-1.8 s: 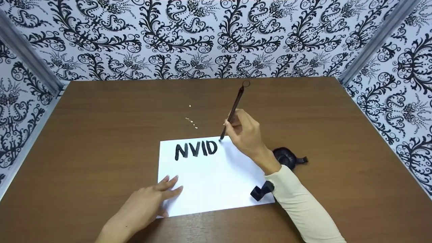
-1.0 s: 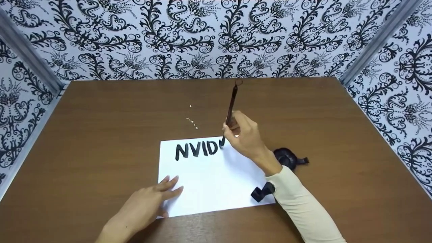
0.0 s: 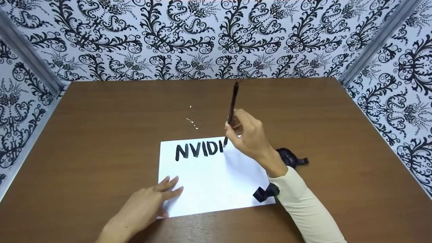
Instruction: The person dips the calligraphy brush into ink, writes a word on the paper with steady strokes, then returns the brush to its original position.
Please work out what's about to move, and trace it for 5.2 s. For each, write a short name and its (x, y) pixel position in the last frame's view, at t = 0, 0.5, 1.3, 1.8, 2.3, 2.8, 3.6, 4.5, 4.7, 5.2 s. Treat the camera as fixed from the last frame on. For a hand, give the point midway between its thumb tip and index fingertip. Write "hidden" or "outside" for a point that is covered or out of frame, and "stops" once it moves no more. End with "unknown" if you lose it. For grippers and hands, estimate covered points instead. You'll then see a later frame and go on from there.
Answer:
dark calligraphy brush: (231, 114) (239, 110) (233, 115) (228, 117) (233, 115) (239, 110) stops
right hand: (229, 124) (236, 118) (230, 124) (227, 128) (231, 124) (236, 119) stops

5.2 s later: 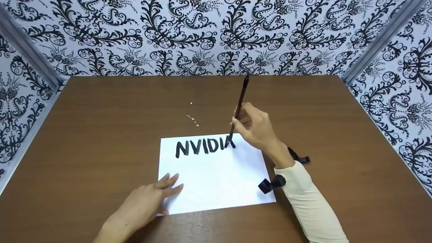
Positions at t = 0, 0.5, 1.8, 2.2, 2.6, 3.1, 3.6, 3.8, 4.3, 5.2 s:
dark calligraphy brush: (238, 110) (238, 110) (241, 108) (264, 94) (297, 93) (303, 115) (303, 131) (301, 136) (298, 143) (299, 147)
right hand: (235, 118) (235, 118) (239, 116) (258, 104) (292, 102) (303, 115) (300, 125) (299, 131) (297, 138) (297, 142)

